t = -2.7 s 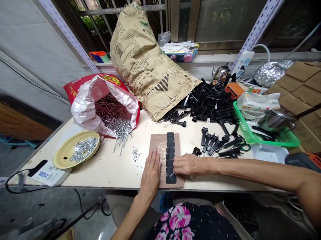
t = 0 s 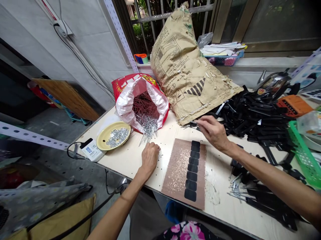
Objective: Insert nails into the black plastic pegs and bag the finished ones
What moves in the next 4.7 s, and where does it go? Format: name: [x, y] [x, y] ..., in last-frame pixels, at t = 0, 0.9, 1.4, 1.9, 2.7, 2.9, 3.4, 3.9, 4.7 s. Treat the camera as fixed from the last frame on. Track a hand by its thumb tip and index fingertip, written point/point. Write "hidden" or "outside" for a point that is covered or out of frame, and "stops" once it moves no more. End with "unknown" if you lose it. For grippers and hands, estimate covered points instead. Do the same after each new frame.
black plastic peg with nail: [207, 124] [211, 158] [214, 159] [218, 161] [217, 166] [225, 168] [215, 155] [214, 168] [223, 177]
left hand: [158, 148]/[159, 151] [172, 148]/[169, 149] [176, 150]/[174, 147] [179, 153]/[176, 149] [184, 155]/[181, 153] [189, 156]/[187, 155] [182, 158]/[182, 150] [182, 162]/[180, 150] [181, 162]/[180, 149]
right hand: [200, 127]/[195, 122] [182, 152]/[178, 149] [186, 152]/[184, 152] [187, 153]/[187, 154] [189, 156]/[189, 157] [194, 156]/[193, 157] [203, 149]/[202, 149] [204, 162]/[204, 167] [212, 173]/[215, 177]

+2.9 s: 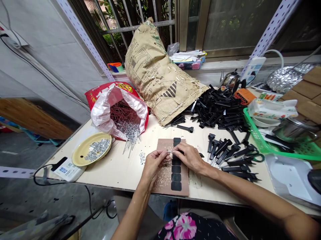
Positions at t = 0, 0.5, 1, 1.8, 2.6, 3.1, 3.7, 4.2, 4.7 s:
black plastic peg with nail: [199, 155] [192, 147] [192, 158] [200, 163] hidden hidden hidden hidden hidden
black plastic peg with nail: [186, 128] [186, 128] [186, 128] [186, 128] [184, 126] [193, 124] [192, 140] [177, 153] [182, 154]
left hand: [168, 152]/[167, 152] [163, 156]/[164, 149] [166, 160]/[163, 149] [165, 160]/[163, 149] [132, 158]/[134, 156] [136, 141]/[137, 142] [140, 156]/[142, 156] [138, 151]/[139, 153] [148, 149]/[148, 151]
right hand: [174, 151]/[174, 152] [181, 144]/[181, 144] [183, 155]/[184, 159] [190, 163]/[194, 165] [178, 127]/[178, 128] [188, 128]/[184, 126] [183, 143]/[179, 141] [157, 155]/[151, 152] [158, 154]/[152, 150]

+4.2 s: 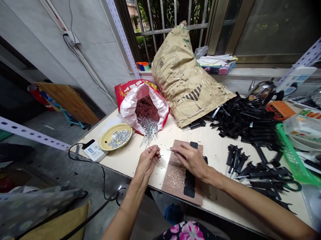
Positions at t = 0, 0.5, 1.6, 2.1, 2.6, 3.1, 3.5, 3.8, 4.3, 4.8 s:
black plastic peg with nail: [197, 156] [202, 159] [209, 159] [207, 159] [211, 150] [215, 159] [210, 164] [211, 156] [236, 160] hidden
left hand: [159, 146]/[158, 148] [169, 147]/[168, 148] [174, 150]/[173, 150] [175, 151]/[174, 152] [177, 154]/[176, 148] [180, 160]/[180, 149] [180, 160]/[181, 149] [180, 160]/[181, 149] [178, 161]/[178, 148] [169, 159]/[171, 150]
right hand: [177, 154]/[170, 150] [178, 153]/[172, 148] [181, 153]/[182, 154] [180, 154]/[180, 155] [199, 146]/[198, 147] [202, 147]/[202, 153] [196, 164]/[197, 168] [198, 157]/[198, 161] [232, 163]/[234, 166] [191, 130]/[192, 131]

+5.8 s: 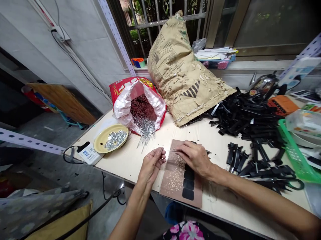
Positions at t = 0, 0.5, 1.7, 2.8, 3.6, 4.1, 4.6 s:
black plastic peg with nail: [204, 152] [216, 159] [215, 156] [211, 163] [214, 160] [208, 165] [212, 154]
left hand: [162, 151]/[163, 150] [175, 154]/[173, 152] [178, 154]/[178, 156] [176, 153]/[178, 158] [182, 154]/[184, 156] [181, 165]/[180, 152] [181, 164]/[180, 152]
right hand: [179, 152]/[175, 150] [183, 154]/[184, 155] [185, 156]/[184, 157] [184, 156]/[184, 157] [191, 156]/[189, 156] [198, 160]/[198, 164] [201, 164]/[200, 170]

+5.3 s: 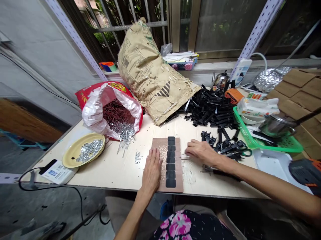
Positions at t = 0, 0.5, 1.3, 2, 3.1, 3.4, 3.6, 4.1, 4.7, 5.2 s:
black plastic peg with nail: hidden hidden [176, 123] [181, 139] [181, 147] [182, 148] [184, 148] [184, 148] [188, 149] [185, 158]
left hand: [161, 160]/[160, 150] [160, 161]/[158, 149] [128, 148]/[130, 148] [139, 153]/[141, 156] [148, 146]/[149, 146] [149, 146]/[149, 146] [152, 147]/[151, 145] [153, 148]/[153, 148] [156, 149]/[157, 148] [161, 158]/[159, 147]
right hand: [187, 153]/[190, 156] [185, 129]/[186, 131] [173, 118]/[172, 117] [175, 139]/[170, 137] [159, 148]/[151, 145] [159, 148]/[153, 146] [160, 148]/[159, 148] [160, 149]/[161, 150] [166, 148]/[164, 148] [177, 153]/[176, 157]

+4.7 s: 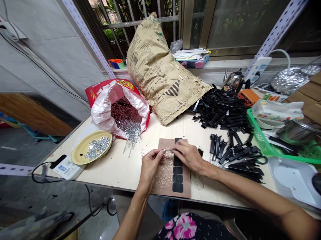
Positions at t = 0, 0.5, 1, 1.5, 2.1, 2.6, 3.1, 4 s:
black plastic peg with nail: [198, 153] [194, 162] [196, 163] [199, 164] [239, 168] hidden hidden hidden
black plastic peg: hidden hidden hidden hidden hidden [250, 137] [281, 167] hidden
left hand: [163, 151]/[164, 149] [167, 160]/[166, 149] [167, 160]/[166, 149] [167, 160]/[166, 149] [199, 160]/[193, 148] [228, 152]/[212, 141] [229, 146]/[211, 139] [219, 174]/[211, 162]
right hand: [174, 151]/[171, 151] [185, 156]/[184, 160] unknown

